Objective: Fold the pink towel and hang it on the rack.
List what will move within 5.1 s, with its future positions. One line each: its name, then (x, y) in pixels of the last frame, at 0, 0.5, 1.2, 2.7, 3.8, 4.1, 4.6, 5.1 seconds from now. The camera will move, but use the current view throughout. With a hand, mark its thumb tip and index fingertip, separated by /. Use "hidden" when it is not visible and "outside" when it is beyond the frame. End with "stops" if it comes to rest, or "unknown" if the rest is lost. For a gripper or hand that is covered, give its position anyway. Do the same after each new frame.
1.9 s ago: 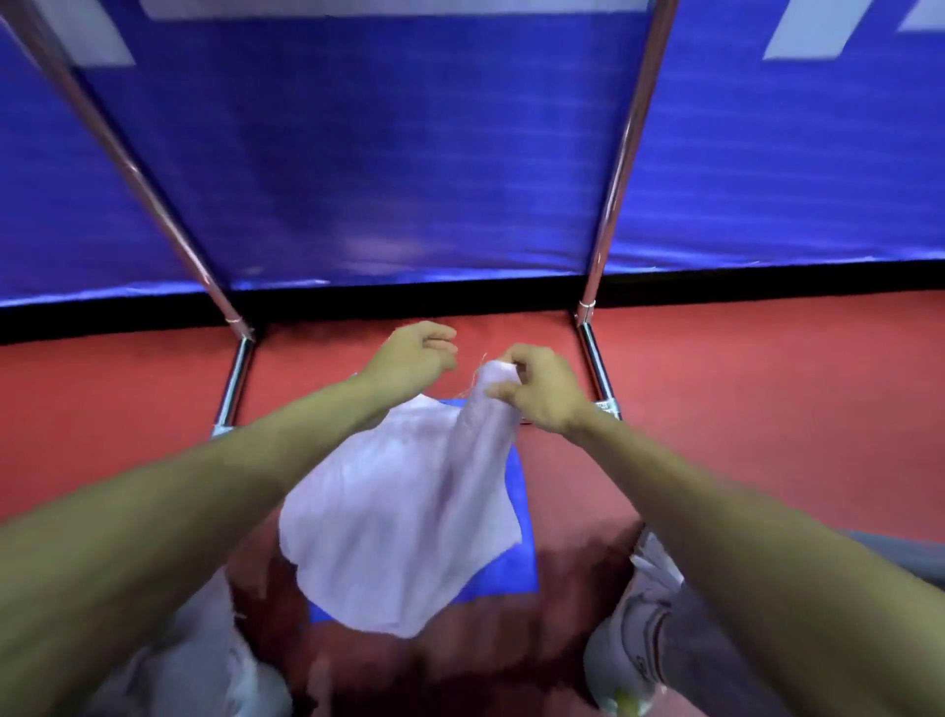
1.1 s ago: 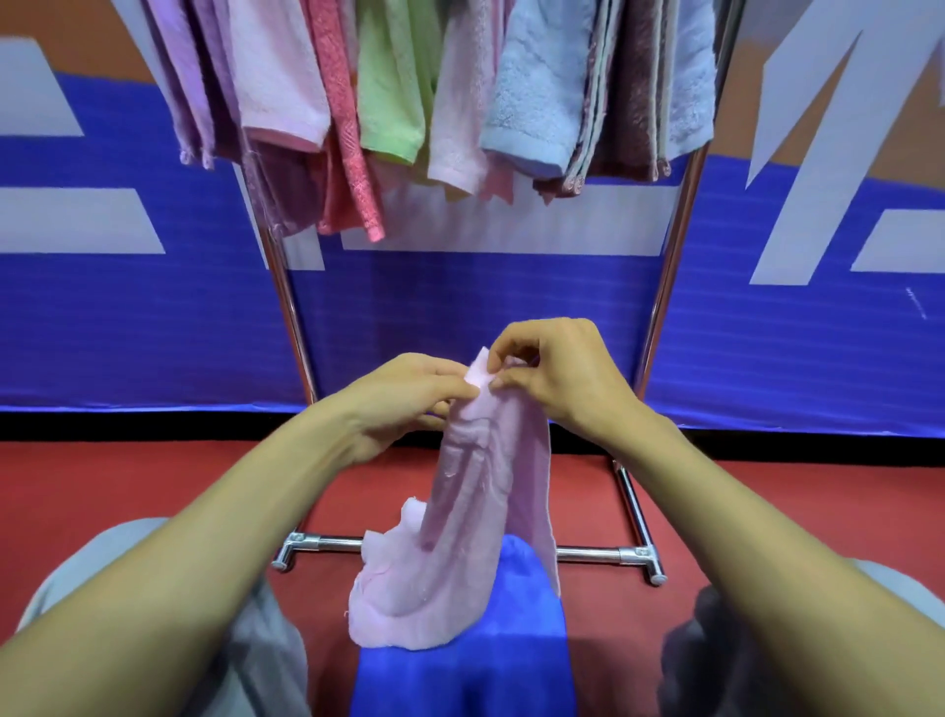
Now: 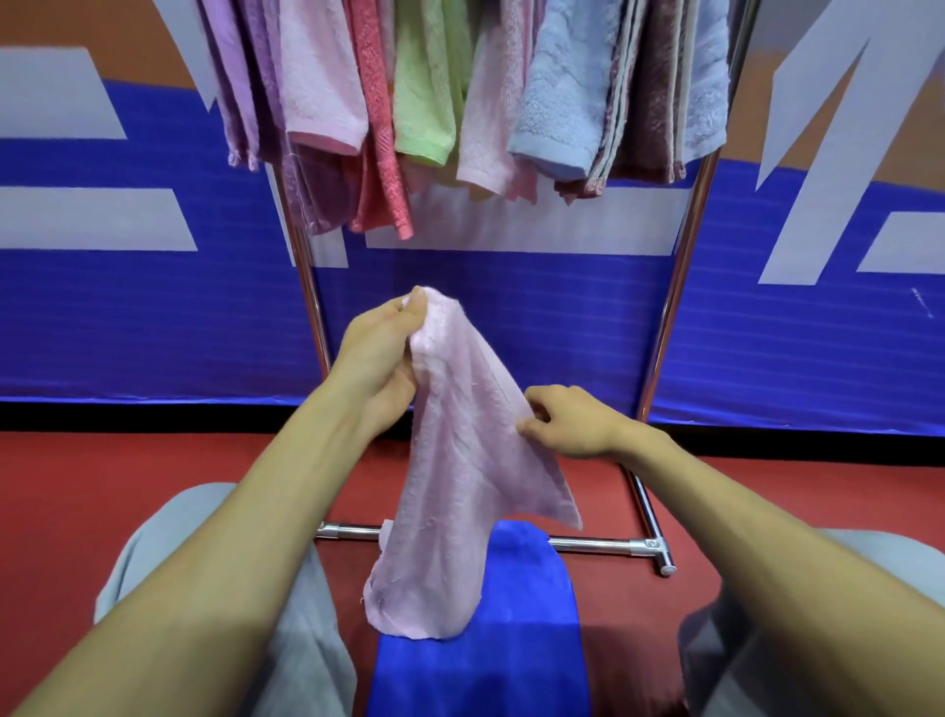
pink towel: (458, 466) (456, 461) (484, 490) (465, 400) (601, 190) (594, 204) (580, 199) (556, 201)
left hand: (426, 294)/(449, 304) (407, 302)/(413, 304) (533, 389)/(529, 353) (403, 212)/(420, 221) outside outside outside outside
right hand: (519, 425)/(537, 425) (508, 400)/(506, 418) (539, 372)/(524, 366) (581, 256)/(586, 277) outside outside outside outside

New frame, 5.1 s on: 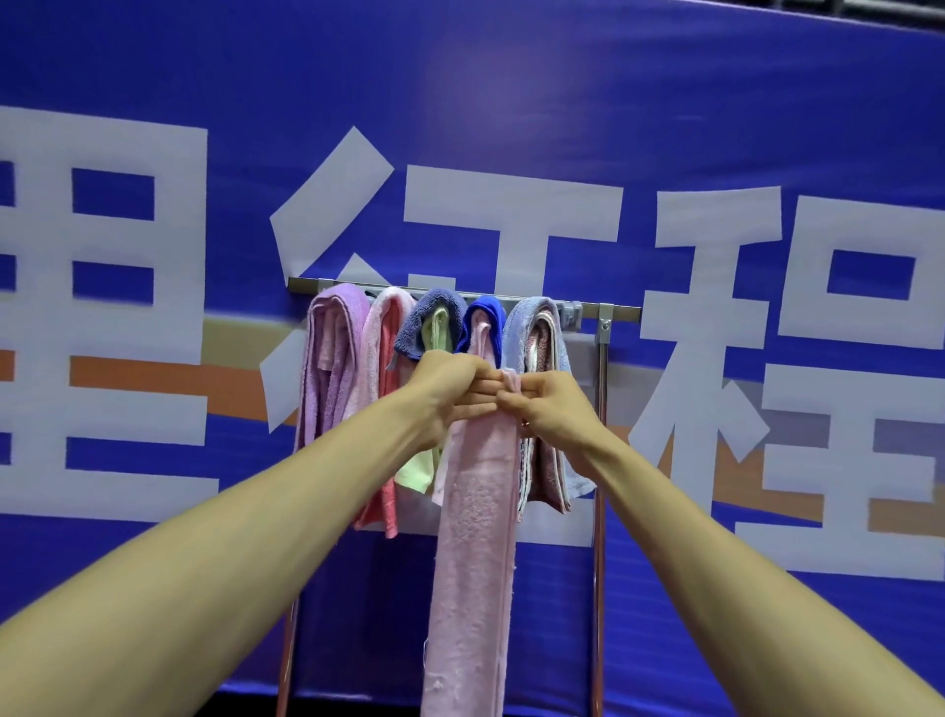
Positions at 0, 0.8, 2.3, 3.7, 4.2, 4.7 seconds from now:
pink towel: (474, 569) (461, 563) (459, 591) (609, 392) (590, 371) (579, 409)
left hand: (490, 373)/(505, 380) (465, 380)/(468, 388) (471, 497)/(487, 508) (622, 326)/(626, 350) (561, 297)/(555, 302) (563, 341)/(561, 333)
right hand: (496, 390)/(483, 395) (524, 365)/(510, 379) (543, 448)/(533, 455) (622, 302)/(630, 326) (594, 307)/(610, 305) (589, 351)/(596, 357)

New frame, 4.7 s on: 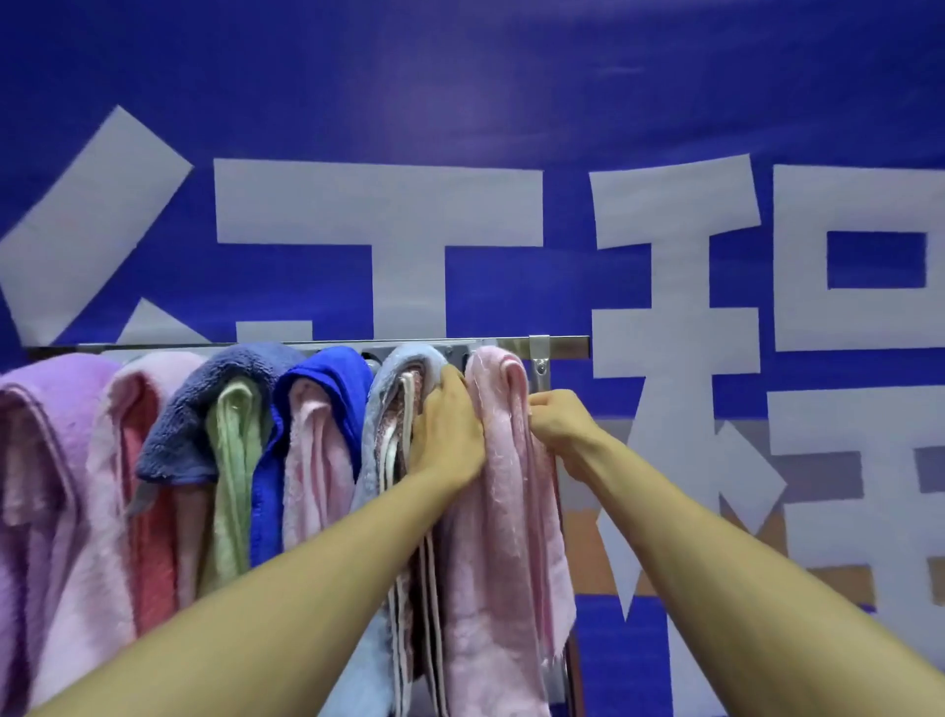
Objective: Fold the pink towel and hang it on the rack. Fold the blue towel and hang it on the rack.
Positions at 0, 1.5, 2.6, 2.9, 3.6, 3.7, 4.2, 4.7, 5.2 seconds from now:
pink towel: (505, 525) hidden hidden outside stops
left hand: (468, 407)/(465, 393) outside outside outside outside outside outside outside outside
right hand: (517, 413)/(527, 426) outside outside outside outside outside outside outside outside

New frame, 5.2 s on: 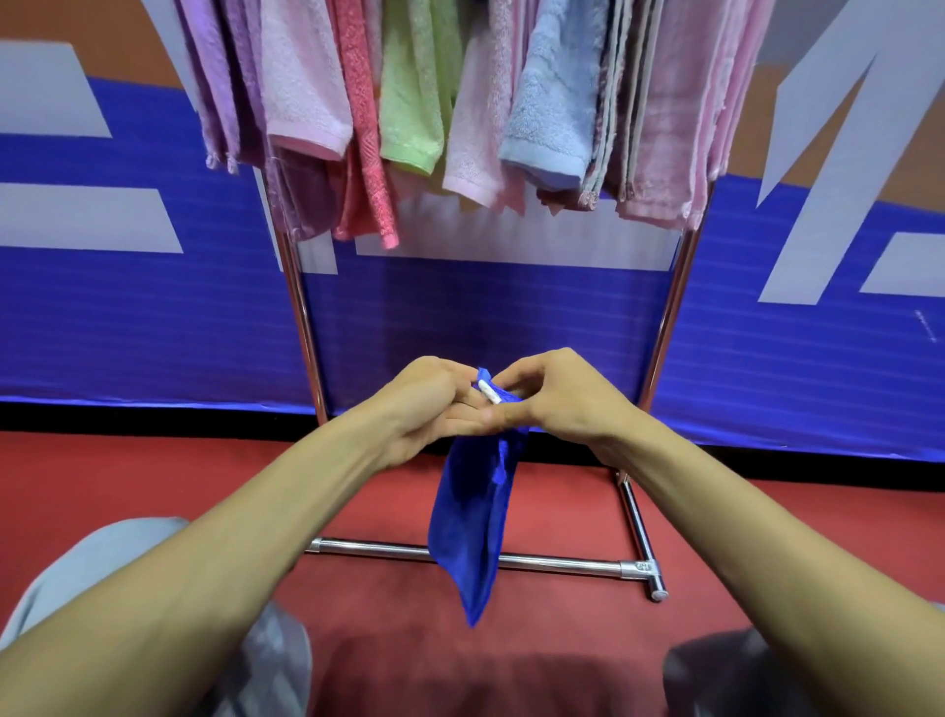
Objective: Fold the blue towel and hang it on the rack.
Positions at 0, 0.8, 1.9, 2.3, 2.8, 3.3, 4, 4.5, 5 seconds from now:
blue towel: (475, 495) (504, 512) (486, 467) (490, 494) (492, 479) (502, 471) (505, 451) (503, 452) (529, 416)
left hand: (467, 406)/(503, 406) (471, 438)/(453, 422) (442, 368)/(440, 382) (466, 378)/(465, 382) (494, 387)/(502, 394) (500, 404)/(502, 386) (506, 392)/(499, 401) (500, 398)/(486, 380) (499, 397)/(493, 414)
right hand: (477, 419)/(483, 405) (541, 378)/(514, 382) (588, 371)/(560, 376) (550, 404)/(534, 400) (517, 407)/(503, 411) (537, 380)/(517, 390) (568, 336)/(580, 333) (516, 391)/(575, 394) (585, 395)/(572, 376)

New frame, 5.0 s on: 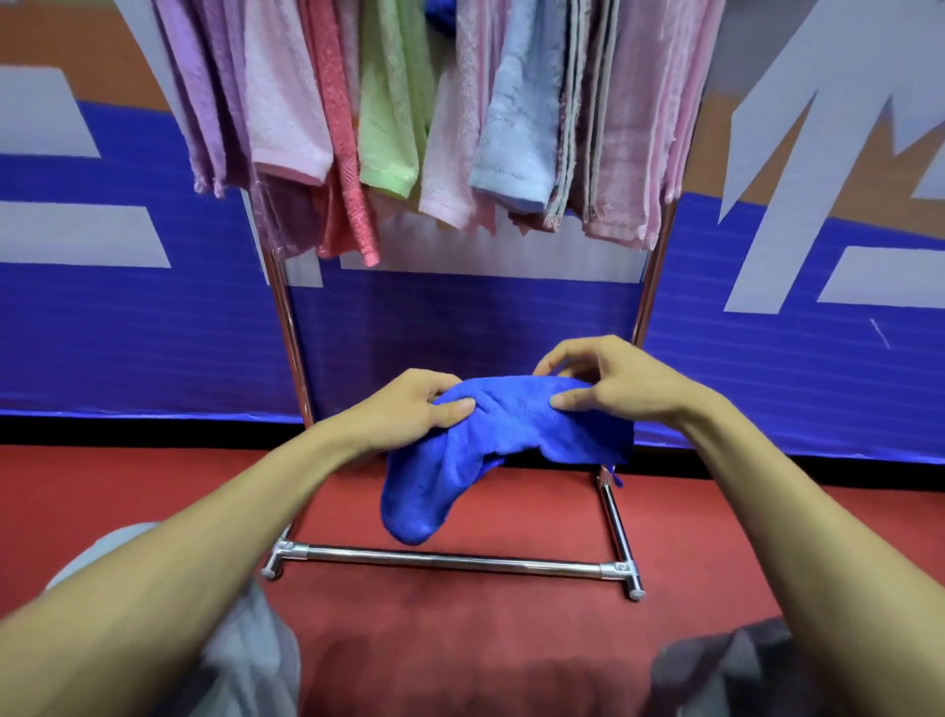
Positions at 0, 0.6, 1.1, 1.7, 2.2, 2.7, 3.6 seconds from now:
blue towel: (495, 421) (566, 98) outside outside outside outside outside
left hand: (471, 403)/(465, 419) (541, 149)/(513, 51) outside outside outside outside outside
right hand: (550, 400)/(539, 383) (617, 59)/(630, 88) outside outside outside outside outside

